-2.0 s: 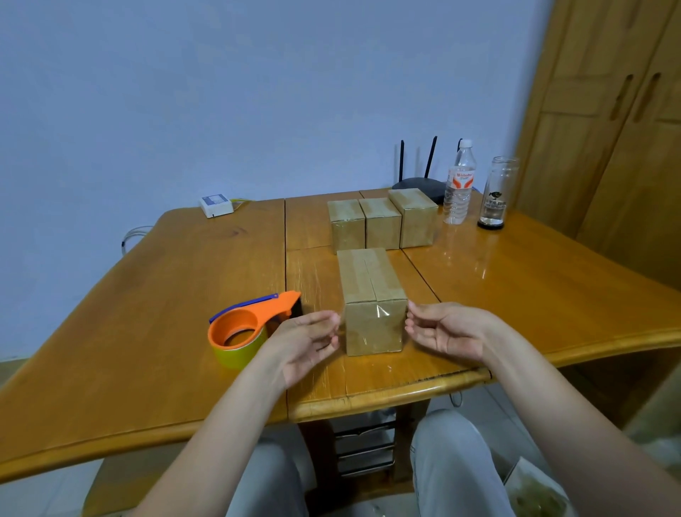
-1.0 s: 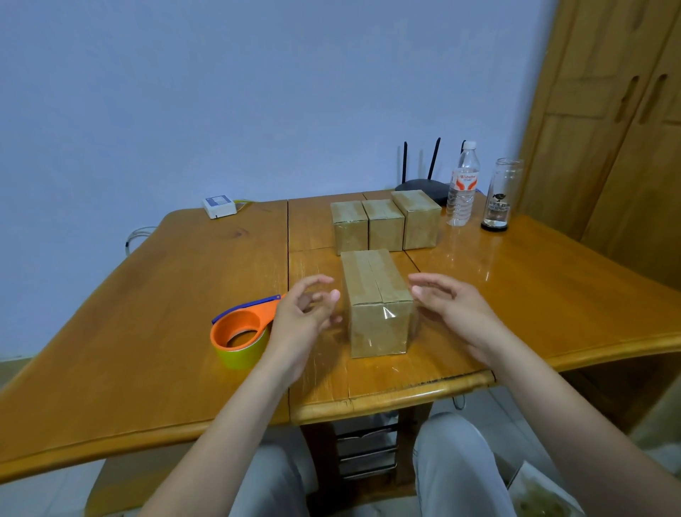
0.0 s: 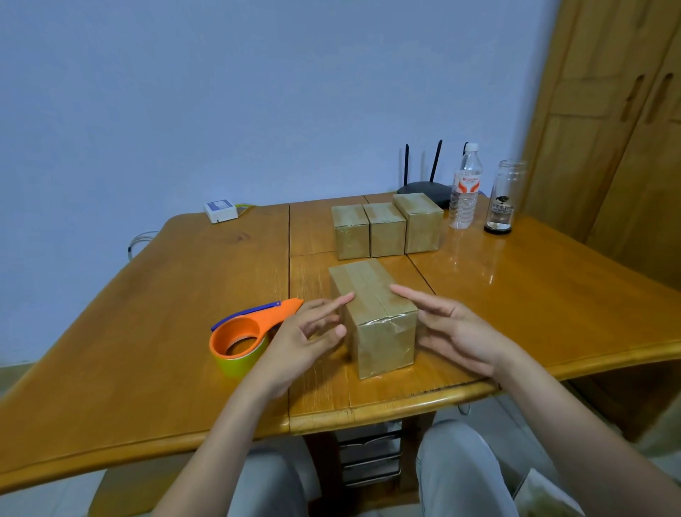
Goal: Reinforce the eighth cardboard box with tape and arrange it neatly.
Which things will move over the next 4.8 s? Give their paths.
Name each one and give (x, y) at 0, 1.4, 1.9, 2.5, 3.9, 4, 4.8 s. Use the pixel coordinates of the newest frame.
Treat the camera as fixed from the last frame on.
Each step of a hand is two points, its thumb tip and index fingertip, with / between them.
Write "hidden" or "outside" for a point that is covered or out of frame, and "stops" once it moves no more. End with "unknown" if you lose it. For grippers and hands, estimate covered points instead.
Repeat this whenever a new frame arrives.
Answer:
left hand: (348, 324)/(349, 290) (352, 323)/(343, 286) (353, 323)/(344, 286) (355, 329)/(345, 286) (364, 327)/(346, 296) (361, 327)/(345, 296) (369, 323)/(346, 293)
right hand: (414, 317)/(392, 289) (391, 323)/(383, 292) (395, 322)/(387, 296) (396, 336)/(386, 300) (386, 324)/(382, 303) (391, 321)/(383, 305) (375, 318)/(386, 305)

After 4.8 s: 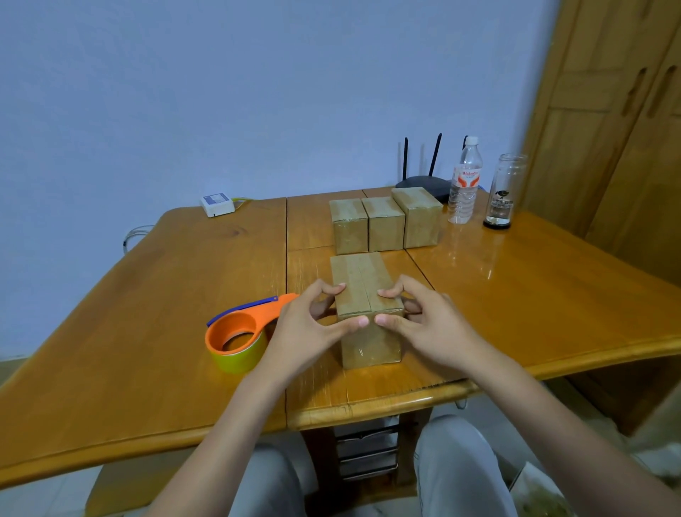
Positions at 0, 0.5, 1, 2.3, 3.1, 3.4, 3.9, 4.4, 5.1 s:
taped cardboard box: (367, 309) (366, 309) (368, 317) (366, 312) (390, 316) (380, 313) (388, 313) (369, 297) (372, 290)
left hand: (368, 318)/(345, 288) (368, 310)/(347, 291) (356, 304)/(347, 285) (365, 318)/(347, 283) (357, 303)/(367, 288) (351, 247)/(361, 239) (378, 282)/(370, 283) (362, 295)/(360, 262) (355, 292)/(350, 268)
right hand: (375, 313)/(386, 300) (374, 304)/(384, 300) (382, 299)/(384, 304) (378, 312)/(371, 279) (358, 305)/(404, 271) (399, 314)/(386, 256) (373, 270)/(397, 244) (373, 292)/(385, 254) (369, 269)/(380, 244)

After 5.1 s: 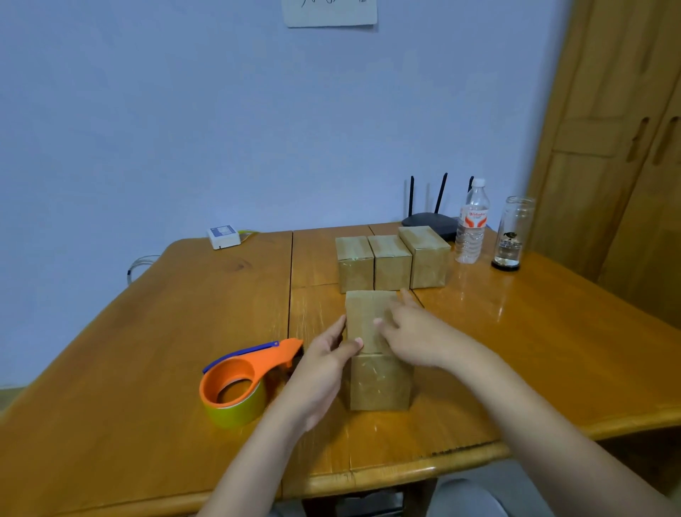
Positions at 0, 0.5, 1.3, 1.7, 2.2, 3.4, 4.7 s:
taped cardboard box: (379, 351) (374, 365) stops
orange tape dispenser with yellow-green roll: (245, 379) (249, 379) (261, 360) (276, 370) (239, 374) (264, 350) (279, 366)
left hand: (360, 341)/(354, 313) (236, 383)/(267, 343) (267, 356)/(280, 346) (273, 372)/(293, 357) (242, 377)/(273, 361) (255, 337)/(283, 311) (278, 365)/(295, 334)
right hand: (374, 316)/(387, 288) (335, 310)/(363, 286) (304, 317)/(323, 307) (327, 328)/(344, 328) (372, 298)/(388, 305) (411, 298)/(401, 327) (431, 363)/(431, 368)

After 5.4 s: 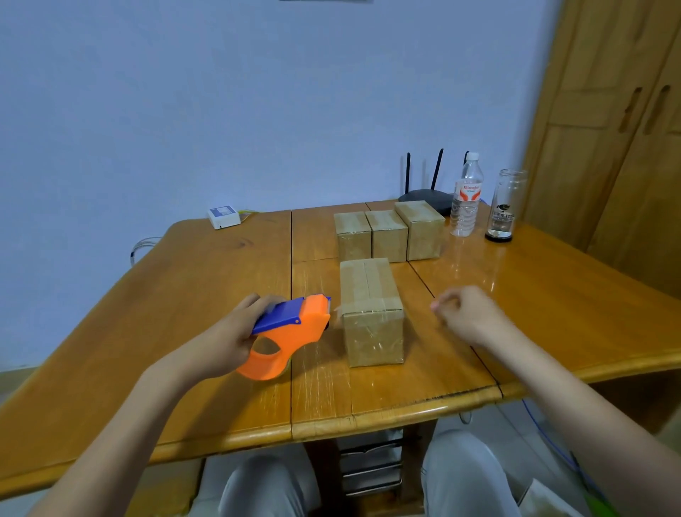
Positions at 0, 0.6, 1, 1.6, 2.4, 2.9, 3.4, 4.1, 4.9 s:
orange tape dispenser with yellow-green roll: (285, 335) (279, 328) (257, 332) (287, 318) (264, 342) (248, 343) stops
left hand: (274, 339)/(291, 304) (256, 333)/(283, 301) (239, 334)/(264, 303) (273, 283)/(309, 286) (247, 337)/(261, 325) (322, 275)/(334, 274) (328, 291)/(339, 304) (330, 324)/(334, 323) (342, 328)/(351, 299)
right hand: (429, 304)/(432, 307) (353, 333)/(354, 287) (354, 327)/(357, 284) (351, 326)/(355, 284) (358, 295)/(358, 295) (416, 268)/(403, 263) (408, 286)/(406, 301) (417, 315)/(408, 323) (404, 328)/(384, 292)

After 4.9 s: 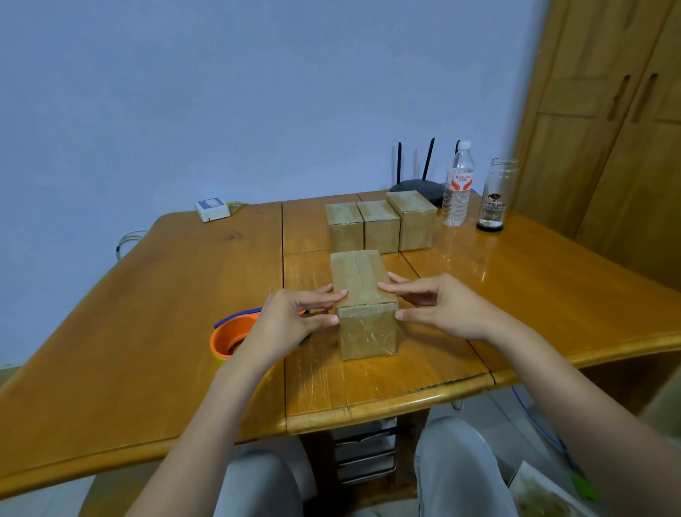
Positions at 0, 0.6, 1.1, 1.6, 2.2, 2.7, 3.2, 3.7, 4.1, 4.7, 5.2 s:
left hand: (336, 320)/(344, 290) (345, 324)/(346, 292) (344, 328)/(347, 290) (342, 327)/(345, 289) (341, 327)/(340, 296) (350, 327)/(342, 299) (348, 314)/(343, 297) (350, 309)/(343, 297) (349, 307)/(344, 298) (356, 294)/(342, 299) (365, 314)/(343, 298)
right hand: (398, 318)/(378, 282) (396, 315)/(378, 284) (396, 331)/(382, 283) (394, 339)/(379, 279) (391, 328)/(380, 282) (384, 333)/(381, 285) (380, 314)/(383, 291) (384, 306)/(384, 289) (381, 307)/(385, 291) (365, 294)/(385, 292) (368, 305)/(381, 284)

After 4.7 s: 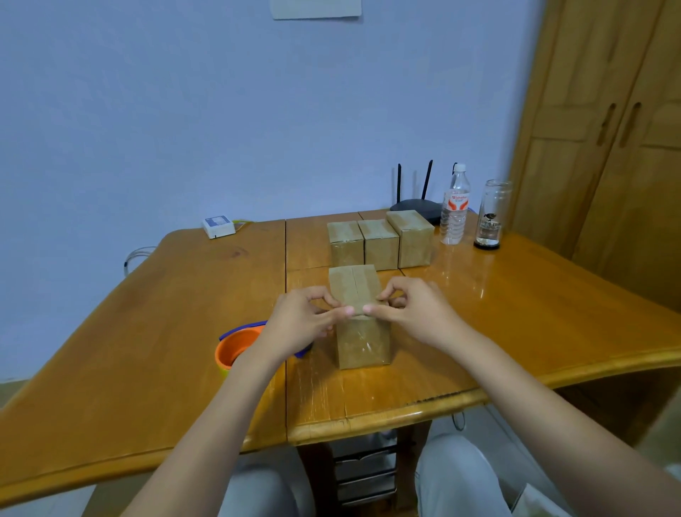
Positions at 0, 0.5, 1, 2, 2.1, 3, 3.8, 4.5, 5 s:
taped cardboard box: (360, 316) (360, 314) (359, 316) (360, 260) (354, 272) (365, 258) (307, 257) (312, 248) (317, 263)
small taped cardboard box: (379, 244) (379, 244) (379, 244) (379, 244) (379, 244) (379, 244) (379, 244) (365, 212) (386, 232)
larger taped cardboard box: (412, 238) (412, 238) (412, 238) (412, 238) (412, 238) (412, 238) (412, 238) (407, 234) (423, 250)
left hand: (354, 308)/(341, 313) (363, 327)/(342, 311) (345, 318)/(340, 316) (320, 266)/(331, 263) (320, 260)/(338, 272) (355, 241)/(349, 218) (316, 256)/(306, 239) (316, 241)/(299, 228) (328, 250)/(308, 235)
right hand: (363, 308)/(382, 306) (366, 319)/(378, 299) (379, 317)/(380, 311) (391, 273)/(397, 238) (381, 276)/(378, 245) (348, 299)/(397, 239) (321, 263)/(321, 240) (392, 228)/(411, 218) (409, 243)/(427, 230)

